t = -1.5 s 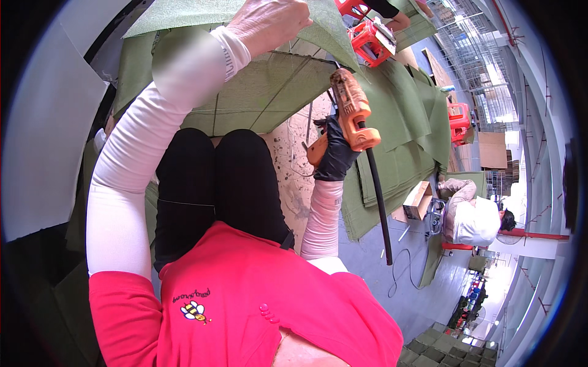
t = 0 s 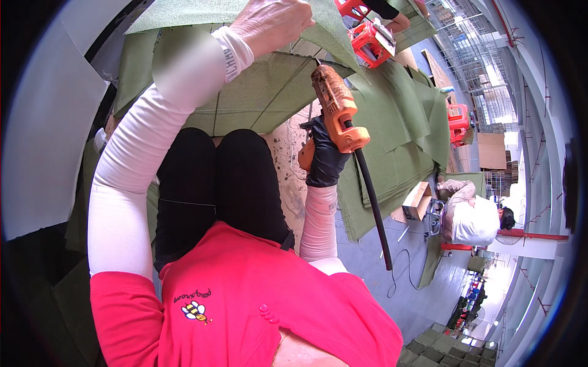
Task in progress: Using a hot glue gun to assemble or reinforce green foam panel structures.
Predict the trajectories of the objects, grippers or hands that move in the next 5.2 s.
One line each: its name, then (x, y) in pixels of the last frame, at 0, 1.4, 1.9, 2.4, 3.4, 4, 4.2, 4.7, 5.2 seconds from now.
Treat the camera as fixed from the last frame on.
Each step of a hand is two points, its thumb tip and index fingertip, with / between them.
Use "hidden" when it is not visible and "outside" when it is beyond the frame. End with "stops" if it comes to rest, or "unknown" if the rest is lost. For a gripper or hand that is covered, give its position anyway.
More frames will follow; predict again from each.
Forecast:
orange hot glue gun: (336, 108) (338, 107) (337, 108) (334, 108) (337, 105) (330, 103) (332, 104) (324, 105) (324, 104)
green foam cover panel: (230, 9) (223, 12) (223, 13) (225, 12) (223, 12) (223, 11) (221, 11) (224, 8) (296, 8)
left hand: (302, 24)/(288, 25) (298, 26)/(289, 27) (297, 26)/(286, 28) (304, 27)/(291, 28) (300, 26)/(286, 27) (302, 25)/(287, 26) (301, 25)/(286, 26) (290, 27)/(283, 27) (260, 22)/(254, 23)

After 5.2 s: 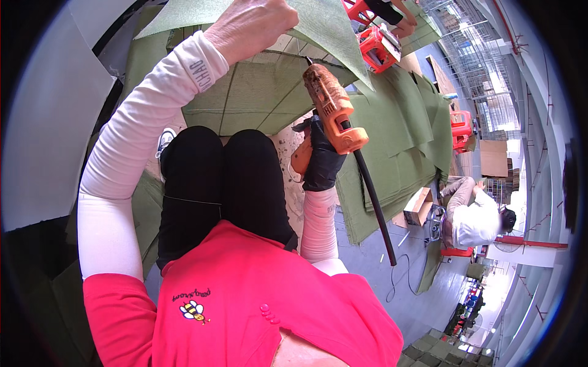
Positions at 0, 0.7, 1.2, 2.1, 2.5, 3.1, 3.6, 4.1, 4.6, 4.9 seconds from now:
orange hot glue gun: (331, 107) (329, 107) (321, 105) (301, 103) (299, 102) (298, 103) (286, 104) (292, 102) (293, 99) (262, 97)
green foam cover panel: (308, 14) (309, 14) (314, 14) (303, 18) (293, 14) (286, 11) (278, 11) (266, 11) (261, 9) (256, 7)
left hand: (273, 26)/(267, 26) (274, 28)/(270, 28) (276, 29)/(273, 28) (270, 27)/(266, 24) (236, 13)/(223, 17) (227, 20)/(214, 25) (224, 17)/(214, 21) (210, 19)/(200, 24) (206, 18)/(193, 26) (201, 19)/(187, 28)
right hand: (314, 123)/(324, 115) (308, 122)/(321, 112) (297, 123)/(313, 112) (278, 123)/(292, 112) (277, 122)/(293, 111) (275, 120)/(287, 110) (261, 129)/(271, 119) (266, 123)/(277, 112) (265, 118)/(274, 110) (239, 122)/(250, 111)

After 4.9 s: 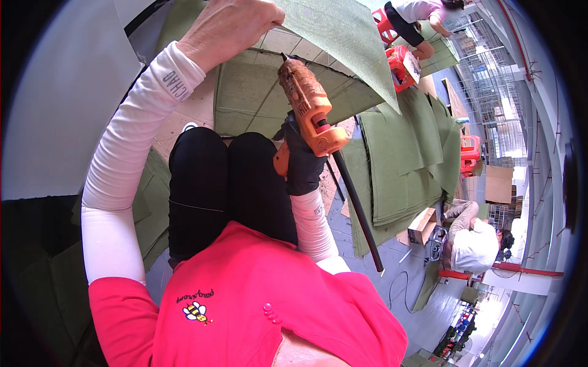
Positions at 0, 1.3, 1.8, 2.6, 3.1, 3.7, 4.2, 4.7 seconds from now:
orange hot glue gun: (308, 106) (303, 104) (293, 102) (303, 104) (296, 102) (283, 99) (274, 97) (281, 100)
green foam cover panel: (323, 22) (315, 19) (310, 19) (313, 19) (313, 18) (307, 17) (312, 20) (306, 18)
left hand: (269, 20)/(253, 25) (267, 22)/(267, 17) (252, 21)/(260, 16) (255, 20)/(263, 14) (260, 19)/(264, 14) (252, 16)/(251, 19) (256, 16)/(254, 19) (258, 20)/(264, 14)
right hand: (284, 126)/(294, 117) (276, 126)/(285, 121) (267, 128)/(274, 117) (281, 126)/(282, 121) (273, 127)/(275, 118) (261, 132)/(263, 111) (250, 130)/(257, 115) (257, 130)/(260, 114)

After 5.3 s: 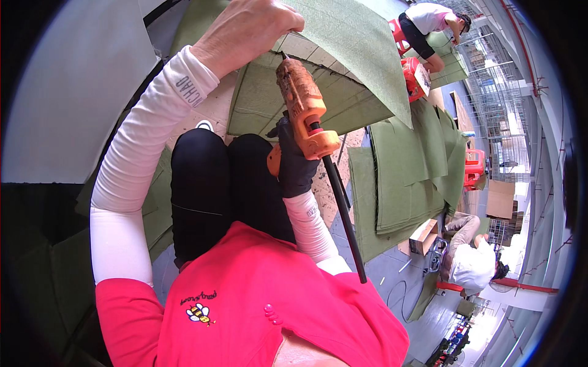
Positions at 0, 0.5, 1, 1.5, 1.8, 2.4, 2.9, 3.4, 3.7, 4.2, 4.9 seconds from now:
orange hot glue gun: (302, 106) (301, 105) (285, 101) (280, 100) (275, 101) (288, 104) (301, 107) (325, 118) (348, 176) (329, 212) (325, 218)
green foam cover panel: (337, 31) (337, 30) (339, 31) (338, 30) (338, 32) (339, 33) (336, 34) (336, 37) (330, 38) (322, 49) (326, 46)
right hand: (278, 135)/(281, 118) (275, 133)/(282, 115) (257, 126)/(267, 116) (255, 124)/(262, 117) (251, 127)/(257, 118) (263, 126)/(270, 120) (270, 130)/(278, 124) (296, 140)/(301, 132) (338, 186)/(338, 175) (333, 208)/(323, 203) (405, 167)/(388, 157)

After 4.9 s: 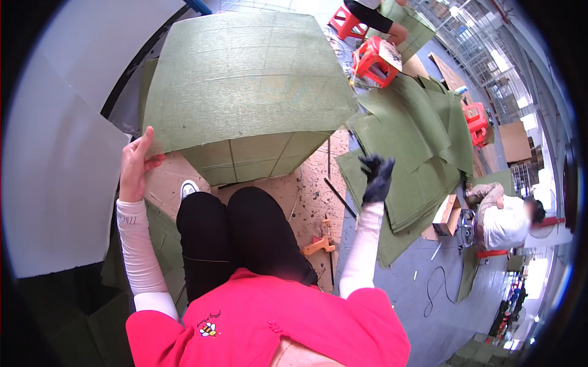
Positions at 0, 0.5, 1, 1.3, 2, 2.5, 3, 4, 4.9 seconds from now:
green foam cover panel: (248, 78) (250, 75) (250, 74) (247, 71) (245, 66) (242, 64) (254, 61) stops
left hand: (146, 129)/(156, 141) (160, 141)/(162, 144) (155, 112)/(152, 96) (286, 105)/(277, 77) (270, 129)/(253, 89) (205, 130)/(190, 103) (197, 124)/(186, 106) (179, 129)/(175, 117) (181, 132)/(159, 113)
right hand: (390, 164)/(369, 159) (354, 124)/(352, 123) (388, 125)/(390, 106) (281, 106)/(283, 69) (282, 125)/(275, 92) (282, 125)/(275, 92) (324, 93)/(334, 72) (154, 136)/(173, 69) (380, 92)/(384, 87)

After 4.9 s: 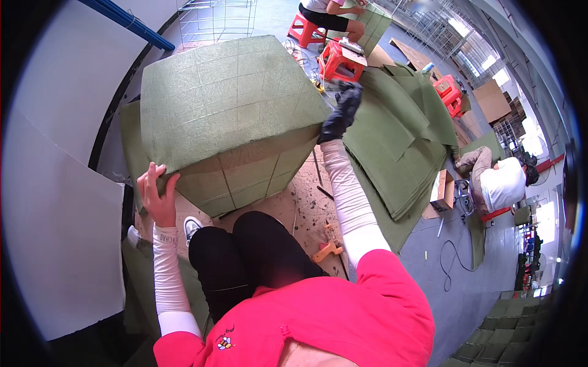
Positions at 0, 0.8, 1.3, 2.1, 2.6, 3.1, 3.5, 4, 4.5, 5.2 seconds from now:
left hand: (176, 175)/(153, 161) (180, 173)/(147, 159) (183, 186)/(153, 146) (203, 167)/(190, 142) (225, 155)/(223, 149) (228, 154)/(225, 148) (204, 164)/(199, 137) (201, 166)/(195, 133) (175, 173)/(172, 147) (226, 154)/(224, 117)
right hand: (352, 96)/(355, 89) (221, 143)/(220, 105) (175, 177)/(172, 127) (243, 146)/(241, 141) (246, 147)/(242, 138) (237, 151)/(239, 128) (241, 149)/(238, 143) (216, 164)/(204, 134) (206, 163)/(199, 146) (291, 133)/(290, 127)

